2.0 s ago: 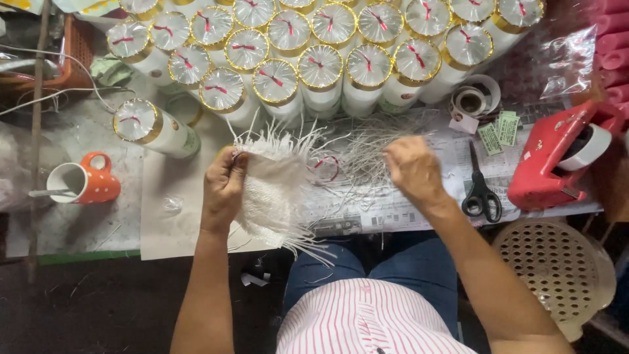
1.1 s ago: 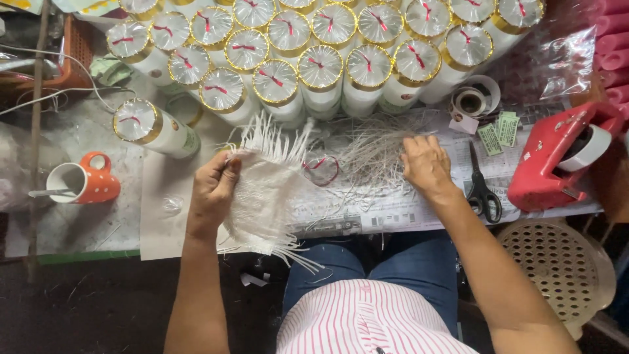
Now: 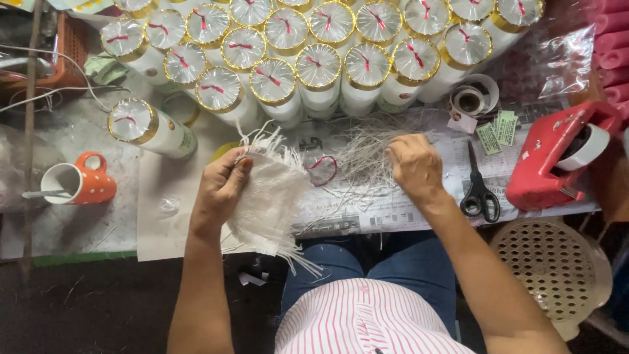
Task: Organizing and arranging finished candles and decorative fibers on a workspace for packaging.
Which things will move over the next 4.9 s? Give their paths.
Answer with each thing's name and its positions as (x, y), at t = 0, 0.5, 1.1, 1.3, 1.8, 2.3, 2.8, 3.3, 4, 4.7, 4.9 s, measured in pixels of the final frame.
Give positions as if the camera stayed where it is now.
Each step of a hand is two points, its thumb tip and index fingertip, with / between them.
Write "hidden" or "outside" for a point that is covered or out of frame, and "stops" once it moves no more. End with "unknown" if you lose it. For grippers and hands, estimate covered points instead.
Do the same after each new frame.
frayed white woven sack piece: (267, 200) (289, 196) (293, 196) (303, 190) (273, 197) (295, 189) (271, 197) (305, 190) (291, 196) (273, 202) (287, 198)
left hand: (248, 163)/(261, 160) (265, 154)/(278, 151) (271, 153)/(286, 149) (284, 168)/(294, 160) (270, 176)/(270, 158) (287, 168)/(291, 148) (259, 171)/(259, 146) (294, 175)/(294, 148) (283, 166)/(283, 136) (258, 169)/(258, 144) (272, 166)/(272, 141)
right hand: (389, 151)/(390, 154) (363, 162)/(362, 165) (337, 179)/(332, 186) (344, 170)/(347, 176) (393, 145)/(395, 152) (339, 178)/(336, 171) (397, 153)/(400, 145) (344, 171)/(347, 179) (344, 182)/(335, 178) (402, 154)/(400, 138) (341, 189)/(331, 189)

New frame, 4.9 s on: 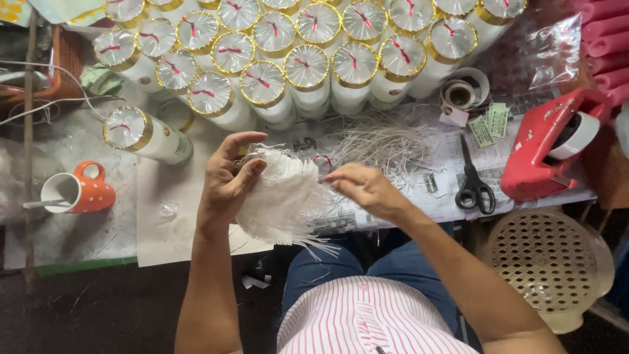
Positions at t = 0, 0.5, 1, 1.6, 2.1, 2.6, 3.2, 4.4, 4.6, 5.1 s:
frayed white woven sack piece: (280, 195) (295, 173) (296, 175) (285, 179) (285, 165) (282, 171) (312, 173) (305, 178) (299, 173) (240, 164)
left hand: (264, 164)/(263, 140) (278, 170)/(263, 146) (267, 171)/(257, 146) (258, 171)/(239, 138) (264, 166)/(234, 131) (259, 170)/(219, 127) (297, 180)/(268, 141) (291, 164)/(294, 167) (274, 152)/(276, 162) (192, 134)/(198, 143)
right hand: (334, 185)/(324, 185) (333, 179)/(336, 185) (365, 155)/(364, 162) (335, 164)/(324, 177) (357, 153)/(366, 167) (381, 146)/(379, 147) (348, 146)/(354, 158) (320, 186)/(316, 201) (334, 176)/(331, 191) (374, 171)/(367, 180)

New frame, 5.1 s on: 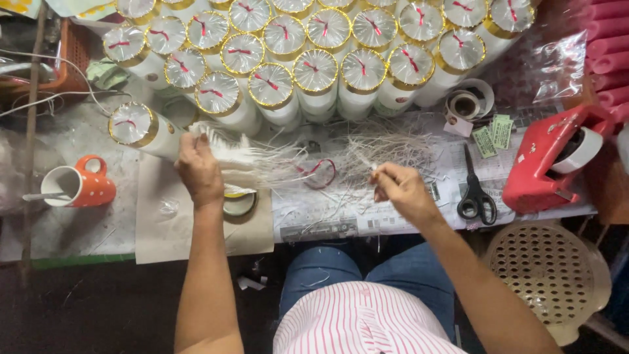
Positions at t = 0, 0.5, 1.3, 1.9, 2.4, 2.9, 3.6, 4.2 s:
frayed white woven sack piece: (244, 165) (310, 188) (278, 170) (307, 177) (277, 179) (316, 185) (317, 189) (284, 179)
left hand: (197, 133)/(202, 142) (283, 146)/(285, 152) (252, 152)/(249, 154) (280, 147)/(280, 154) (248, 147)/(247, 154) (291, 157)/(290, 160) (295, 159)/(295, 159) (256, 155)/(257, 157)
right hand: (379, 178)/(371, 186) (348, 168)/(334, 182) (383, 161)/(391, 167) (351, 175)/(348, 187) (387, 165)/(389, 155) (342, 173)/(342, 179) (332, 174)/(328, 183) (384, 148)/(384, 142)

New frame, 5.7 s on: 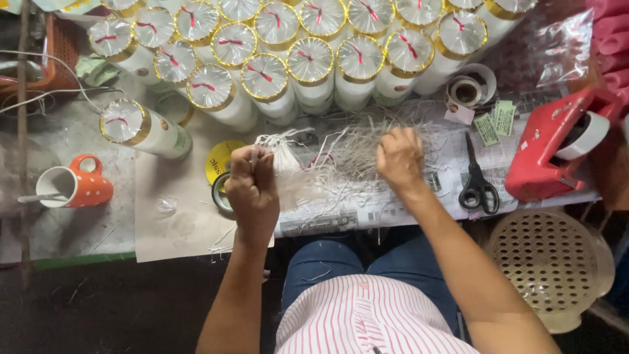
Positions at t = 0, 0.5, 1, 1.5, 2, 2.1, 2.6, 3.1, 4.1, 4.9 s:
frayed white woven sack piece: (288, 169) (312, 173) (300, 186) (319, 174) (320, 180) (325, 183) (310, 180) (321, 183) (365, 160) (353, 171)
left hand: (268, 155)/(265, 153) (293, 153)/(294, 150) (276, 152)/(278, 152) (298, 159)/(298, 157) (300, 152)/(301, 151) (304, 152)/(306, 151) (283, 153)/(287, 153) (303, 149)/(304, 147) (345, 163)/(342, 152) (341, 173)/(339, 185)
right hand: (379, 148)/(383, 150) (339, 174)/(335, 177) (378, 154)/(379, 138) (337, 157)/(345, 166) (358, 160)/(354, 165) (346, 168)/(334, 181) (355, 154)/(358, 162) (338, 165)/(329, 177) (400, 122)/(398, 141) (372, 135)/(370, 149)

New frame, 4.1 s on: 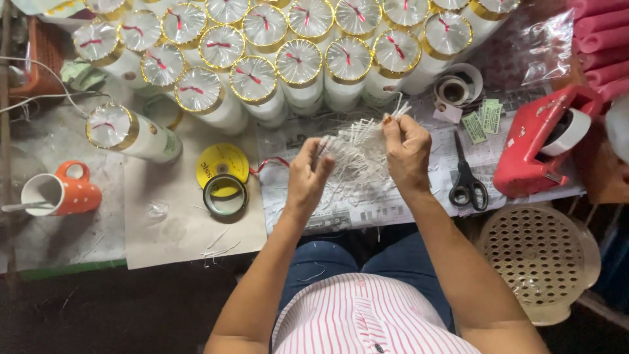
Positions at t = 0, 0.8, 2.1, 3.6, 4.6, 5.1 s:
frayed white woven sack piece: (356, 157) (344, 169) (316, 190) (296, 174) (319, 172) (314, 166)
left hand: (335, 160)/(333, 150) (332, 170)/(330, 183) (313, 186)/(304, 201) (288, 162)/(292, 184) (320, 157)/(319, 176) (313, 148)/(317, 170)
right hand: (390, 119)/(387, 138) (362, 132)/(361, 146) (377, 140)/(367, 125) (385, 136)/(383, 123) (344, 167)/(340, 178) (362, 145)/(359, 125)

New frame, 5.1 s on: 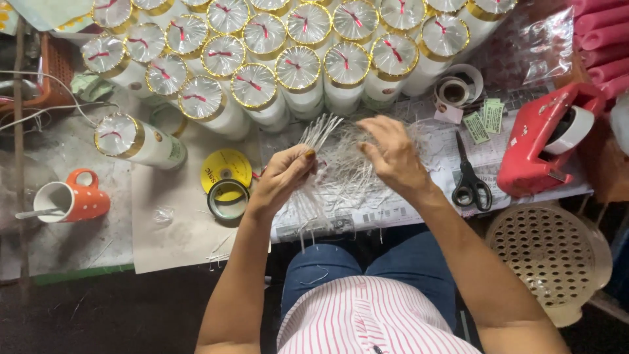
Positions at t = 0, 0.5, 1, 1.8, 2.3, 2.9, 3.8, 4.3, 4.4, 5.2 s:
frayed white woven sack piece: (312, 167) (325, 130) hidden hidden hidden hidden hidden hidden hidden hidden
thin red ribbon: (258, 174) (258, 174) (258, 174) (258, 174) (189, 154) (230, 181) stops
green paper labels: (484, 120) (484, 120) (484, 120) (484, 120) (484, 120) (484, 120) (484, 120) (484, 120) (484, 120) (476, 133)
left hand: (310, 150)/(315, 172) (326, 120)/(336, 133) (338, 136)/(341, 123) (230, 168)/(232, 162) (176, 158)/(180, 158) (286, 180)/(277, 160) (318, 183)/(303, 157) (326, 168)/(305, 148) stops
right hand: (360, 146)/(357, 126) (406, 132)/(406, 138) (394, 147)/(395, 125) (316, 167)/(309, 152) (278, 163)/(279, 158) (296, 191)/(285, 182) (386, 175)/(384, 163) (471, 123)/(506, 100) (472, 124)/(509, 101) (476, 143)/(485, 133)

